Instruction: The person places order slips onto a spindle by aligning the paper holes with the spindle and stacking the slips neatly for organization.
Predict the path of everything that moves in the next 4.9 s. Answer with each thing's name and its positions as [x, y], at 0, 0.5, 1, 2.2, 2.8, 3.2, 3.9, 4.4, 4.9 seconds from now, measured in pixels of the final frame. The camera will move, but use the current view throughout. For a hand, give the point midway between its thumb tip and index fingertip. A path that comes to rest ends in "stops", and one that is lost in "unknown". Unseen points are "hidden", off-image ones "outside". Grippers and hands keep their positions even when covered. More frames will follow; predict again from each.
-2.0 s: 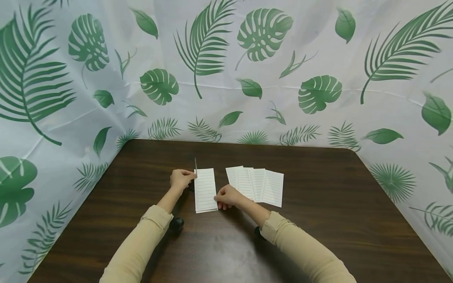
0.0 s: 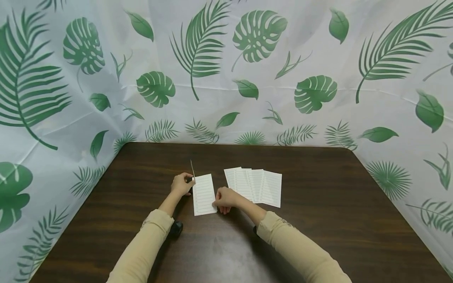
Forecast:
right hand: [223, 204] [223, 204] [224, 203] [257, 193] [271, 184] [275, 182] [283, 184] stops

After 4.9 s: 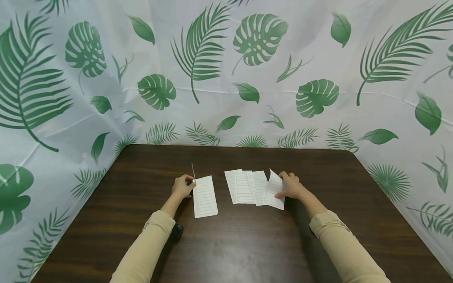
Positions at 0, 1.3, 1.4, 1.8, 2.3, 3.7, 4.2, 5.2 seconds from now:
white lined order slip: [275, 189] [271, 191] [271, 190] [270, 190] [266, 190] [241, 195] [230, 200] [213, 195]
left hand: [202, 181] [200, 183] [200, 182] [198, 182] [198, 182] [194, 191] [215, 187] [221, 181]
right hand: [284, 186] [286, 189] [285, 188] [284, 188] [281, 187] [258, 190] [247, 193] [236, 201]

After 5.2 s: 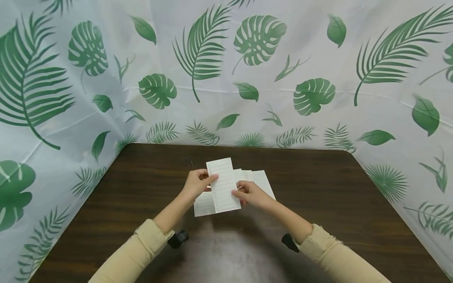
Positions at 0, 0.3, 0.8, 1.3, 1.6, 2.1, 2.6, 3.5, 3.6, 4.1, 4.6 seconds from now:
white lined order slip: [224, 185] [214, 180] [206, 171] [201, 167] [201, 168] [201, 169] [201, 172] [202, 170] [201, 170] [202, 171] [203, 177]
left hand: [224, 176] [215, 172] [205, 163] [200, 157] [199, 156] [199, 157] [199, 160] [200, 158] [199, 158] [200, 157] [195, 159]
right hand: [240, 194] [236, 196] [227, 187] [221, 182] [220, 181] [221, 182] [220, 185] [221, 184] [221, 184] [220, 187] [222, 193]

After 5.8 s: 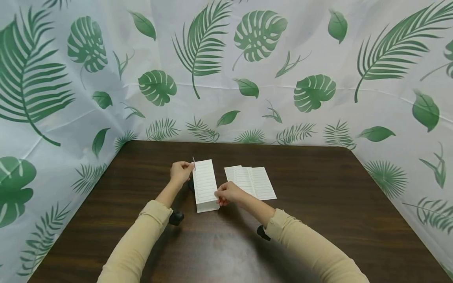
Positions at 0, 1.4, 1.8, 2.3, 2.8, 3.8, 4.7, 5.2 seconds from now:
white lined order slip: [205, 181] [207, 191] stops
left hand: [202, 165] [203, 174] stops
right hand: [223, 196] [225, 206] [225, 207] [227, 199] [236, 191] [272, 177] [276, 185] [273, 185]

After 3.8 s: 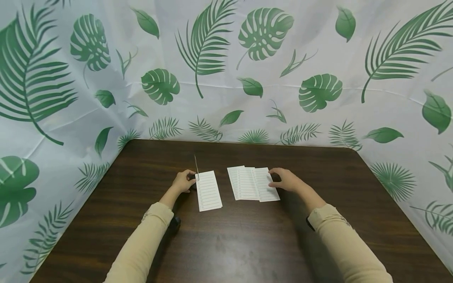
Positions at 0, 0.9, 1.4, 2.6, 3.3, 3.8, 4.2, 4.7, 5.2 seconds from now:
white lined order slip: [266, 184] [266, 184] [267, 184] [268, 182] [265, 180] [261, 179] [264, 177] [262, 175] [266, 170]

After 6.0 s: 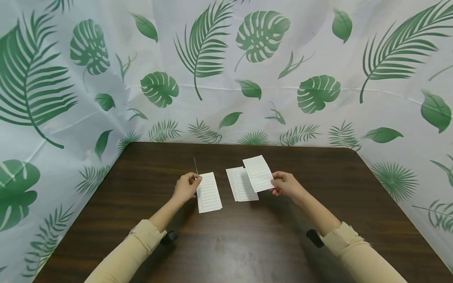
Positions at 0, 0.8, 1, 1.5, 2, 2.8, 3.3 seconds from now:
white lined order slip: [259, 174] [246, 177] [245, 177] [241, 178] [233, 175] [218, 163] [208, 161]
left hand: [209, 178] [234, 166] [236, 164] [235, 164] [228, 160] [211, 147] [204, 149]
right hand: [276, 180] [265, 184] [264, 185] [260, 189] [253, 188] [238, 177] [228, 174]

